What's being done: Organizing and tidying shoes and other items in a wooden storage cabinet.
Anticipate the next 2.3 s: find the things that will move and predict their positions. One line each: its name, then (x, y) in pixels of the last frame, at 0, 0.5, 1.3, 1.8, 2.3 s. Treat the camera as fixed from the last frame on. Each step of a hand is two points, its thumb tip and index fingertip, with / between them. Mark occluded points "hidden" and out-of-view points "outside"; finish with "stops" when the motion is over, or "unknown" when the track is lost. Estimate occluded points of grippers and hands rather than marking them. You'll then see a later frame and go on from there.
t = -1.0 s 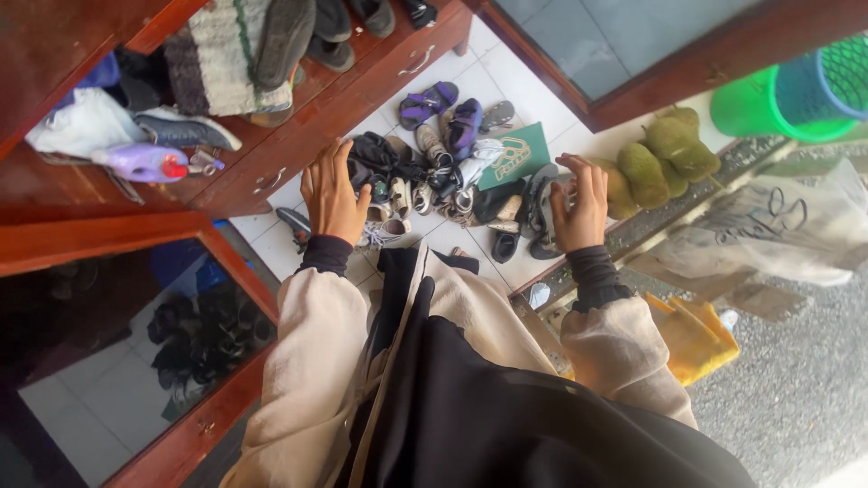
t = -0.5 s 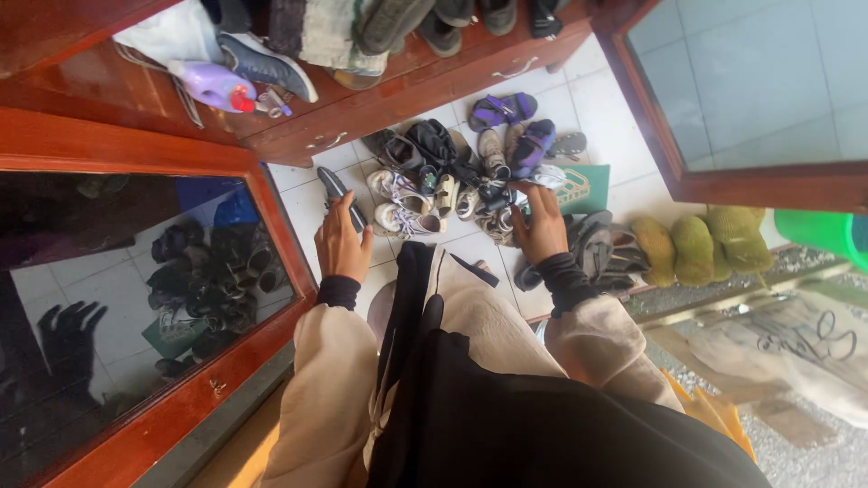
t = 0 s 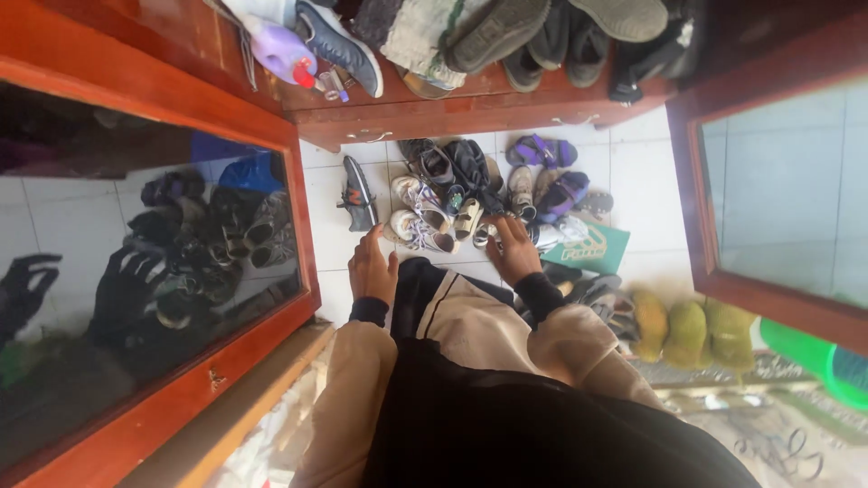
white sneaker with purple stripes: (422, 233) (422, 233) (422, 233) (429, 246) (411, 250)
left hand: (393, 254)/(378, 224) (421, 266)/(405, 246) (466, 267)/(459, 259) (476, 273)/(466, 263) (440, 272)/(430, 260)
right hand: (489, 239)/(486, 222) (469, 239)/(458, 224) (461, 244)/(457, 243) (463, 242)/(459, 239) (454, 243)/(446, 228)

